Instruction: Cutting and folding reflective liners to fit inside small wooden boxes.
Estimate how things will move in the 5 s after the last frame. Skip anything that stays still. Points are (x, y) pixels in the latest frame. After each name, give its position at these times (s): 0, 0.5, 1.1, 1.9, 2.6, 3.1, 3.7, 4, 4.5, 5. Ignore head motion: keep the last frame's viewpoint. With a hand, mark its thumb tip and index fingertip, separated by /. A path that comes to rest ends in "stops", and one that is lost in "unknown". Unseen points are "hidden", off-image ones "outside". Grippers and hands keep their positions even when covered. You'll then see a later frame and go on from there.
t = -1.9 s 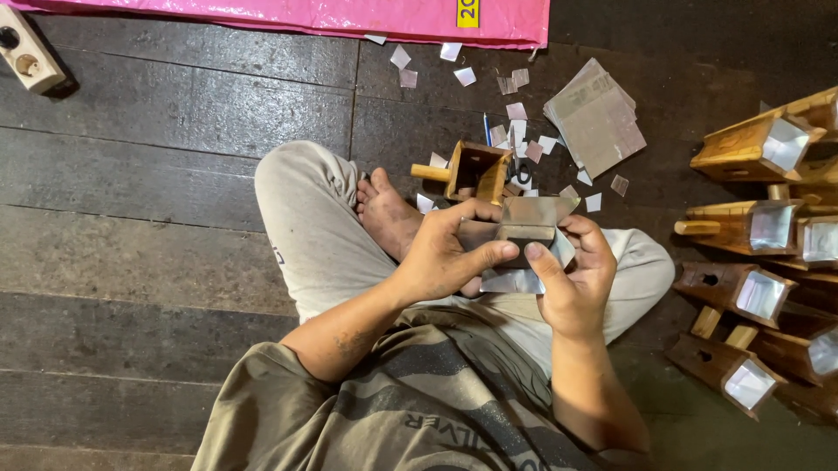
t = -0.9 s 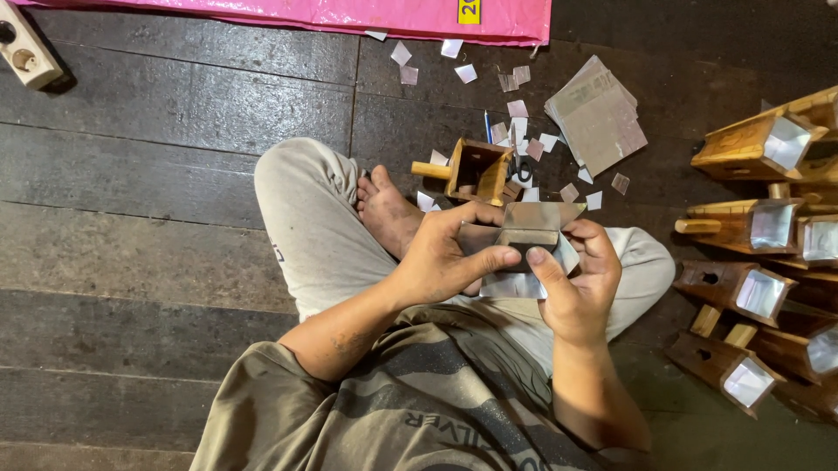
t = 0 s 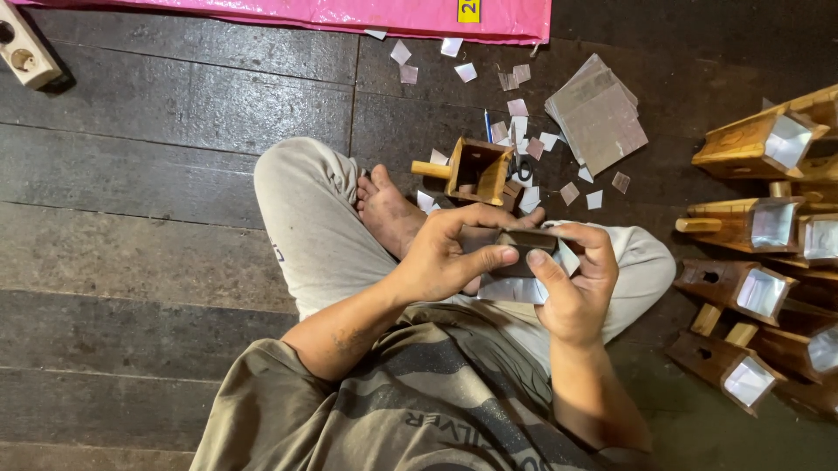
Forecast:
reflective silver liner sheet: (526, 258) (527, 261) (524, 260) (522, 227) (525, 229) (526, 231) (524, 240) (526, 246) (521, 232) (508, 255)
small dark wooden block: (526, 246) hidden hidden (525, 231) (520, 228) (519, 229) (519, 228) (518, 250) (506, 262) (498, 271)
left hand: (521, 256)/(523, 232) (511, 256)/(510, 241) (506, 256)/(505, 240) (519, 246)/(488, 165) (508, 231)/(504, 191) (508, 234)/(507, 200) (508, 235)/(508, 210) (507, 238)/(511, 220) (492, 237)/(511, 220) (531, 290)/(517, 237)
right hand: (532, 256)/(557, 238) (525, 259)/(547, 251) (533, 258)/(551, 248) (540, 230)/(569, 236) (520, 234)/(546, 213) (521, 232)/(546, 212) (521, 232)/(550, 209) (522, 238)/(544, 230) (515, 237)/(535, 211) (539, 235)/(516, 196)

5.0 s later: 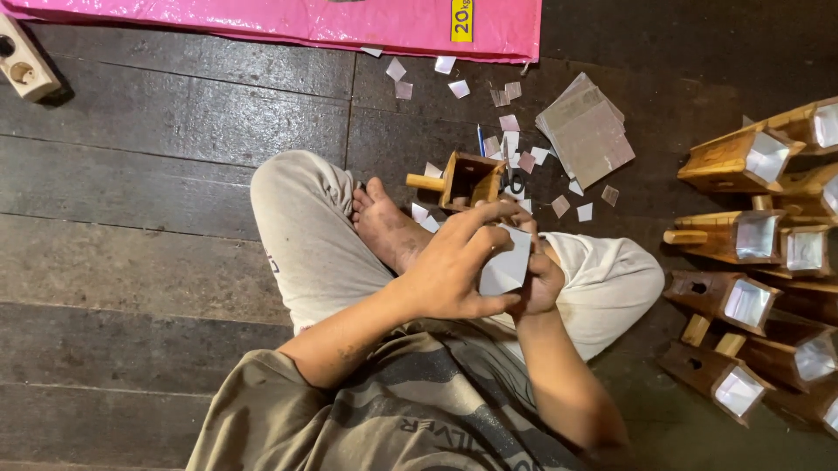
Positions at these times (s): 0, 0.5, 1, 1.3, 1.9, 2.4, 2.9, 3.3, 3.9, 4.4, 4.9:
reflective silver liner sheet: (504, 259) (463, 226) (471, 237) (488, 239) (495, 241) (499, 252) (490, 271) (530, 270) (536, 261) (531, 265) (527, 258)
left hand: (527, 293)/(514, 242) (451, 234)/(473, 173) (454, 243)/(482, 170) (484, 279)/(483, 172) (466, 233)/(500, 201) (492, 239)/(500, 225) (489, 272)/(490, 249) (505, 250)/(537, 248) (505, 248)/(541, 239) (500, 248)/(534, 246) (497, 241)/(530, 233)
right hand: (534, 240)/(512, 201) (479, 264)/(492, 240) (518, 264)/(535, 209) (521, 231)/(525, 225) (506, 245)/(507, 240) (501, 250)/(519, 232) (489, 264)/(497, 251) (539, 268)/(546, 262) (547, 261)/(554, 255) (547, 273)/(558, 265) (546, 266)/(565, 243)

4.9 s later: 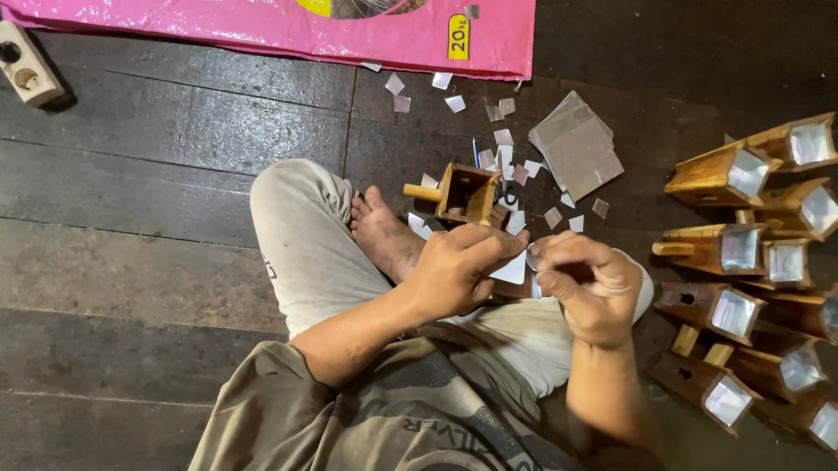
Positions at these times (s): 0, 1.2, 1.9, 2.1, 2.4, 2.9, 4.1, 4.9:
reflective silver liner sheet: (520, 271) (514, 262) (512, 260) (513, 260) (514, 263) (522, 275) (522, 298) (524, 288)
left hand: (491, 255)/(523, 247) (481, 248)/(512, 235) (486, 257)/(508, 239) (506, 263)/(510, 241) (513, 268)/(510, 249) (508, 269)/(513, 262) (507, 303)/(505, 301) (509, 291)/(515, 259)
right hand: (538, 278)/(555, 256) (547, 279)/(574, 275) (521, 259)/(537, 256) (538, 248)/(534, 252) (543, 250)/(531, 253) (551, 269)/(535, 272) (546, 287)/(543, 290) (560, 273)/(541, 275)

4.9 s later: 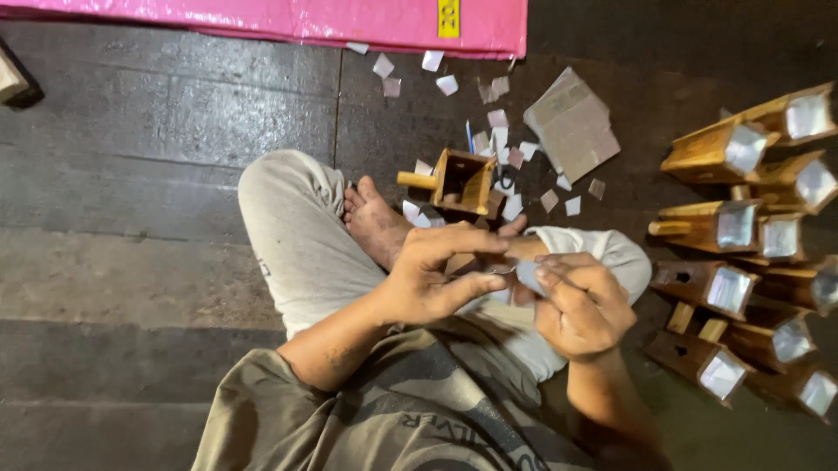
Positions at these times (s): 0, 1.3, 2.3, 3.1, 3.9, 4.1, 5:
reflective silver liner sheet: (515, 277) (515, 283) (501, 278) (509, 274) (502, 246) (504, 240) (496, 260)
left hand: (500, 282)/(505, 248) (500, 292)/(501, 254) (493, 271)/(488, 187) (500, 283)/(509, 228) (484, 241)/(492, 209) (483, 240)/(494, 205) (487, 268)/(493, 244)
right hand: (551, 261)/(532, 264) (540, 264)/(528, 273) (535, 255)/(527, 273) (550, 250)/(550, 261) (535, 241)/(546, 244) (536, 237)/(552, 241) (491, 260)/(503, 239)

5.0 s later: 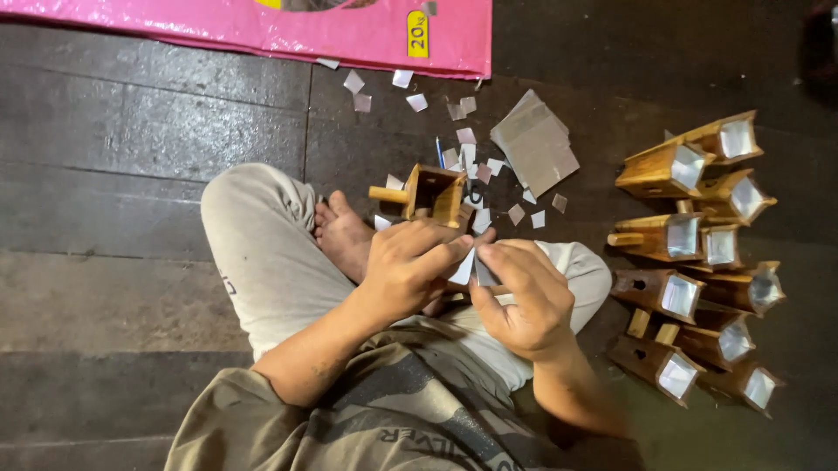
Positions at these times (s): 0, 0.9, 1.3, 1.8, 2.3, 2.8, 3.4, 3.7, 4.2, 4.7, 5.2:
left hand: (466, 274)/(469, 251) (446, 263)/(464, 263) (483, 277)/(466, 257) (460, 276)/(462, 270) (455, 271)/(463, 267) (461, 260)/(462, 259) (452, 264)/(460, 260) (462, 256)/(463, 256) (447, 251)/(462, 238) stops
right hand: (468, 268)/(480, 246) (478, 266)/(471, 268) (483, 274)/(486, 246) (490, 275)/(488, 265) (490, 277)/(489, 264) (487, 273)/(487, 248) (489, 276)/(492, 257) (512, 250)/(514, 239) (502, 262)/(514, 251) (496, 261)/(534, 242) (504, 253)/(538, 255)

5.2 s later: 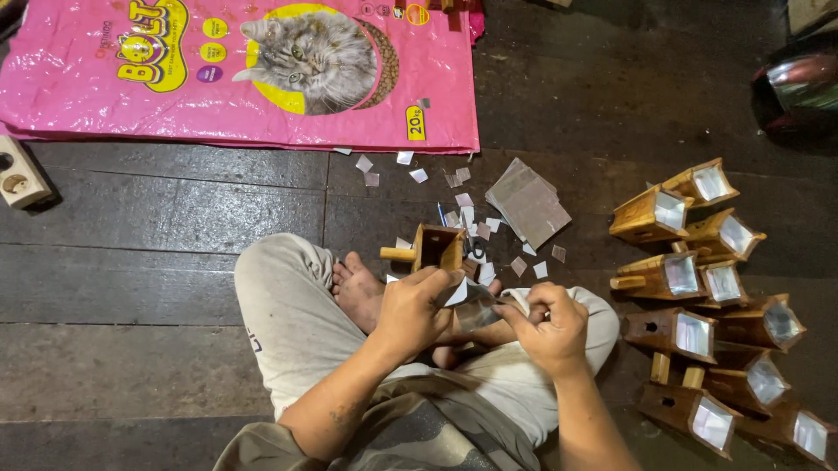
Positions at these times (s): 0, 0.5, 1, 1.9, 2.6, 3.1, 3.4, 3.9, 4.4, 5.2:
reflective silver liner sheet: (469, 302) (472, 304) (473, 306) (472, 307) (469, 305) (489, 303) (490, 307) (496, 320) (493, 327) (491, 330)
left hand: (445, 304)/(457, 291) (454, 307)/(463, 297) (455, 310)/(466, 300) (450, 312)/(462, 296) (451, 307)/(461, 296) (492, 311)/(484, 286) (481, 311)/(487, 289) (472, 308)/(494, 295) (476, 324)/(482, 300) (474, 327)/(477, 299)
right hand: (499, 302)/(529, 301) (478, 302)/(480, 297) (482, 306)/(477, 299) (483, 303)/(486, 308) (481, 312)/(483, 300) (505, 289)/(507, 293) (513, 298)/(505, 304) (521, 305)/(508, 312) (524, 309)/(509, 317) (516, 313)/(505, 321)

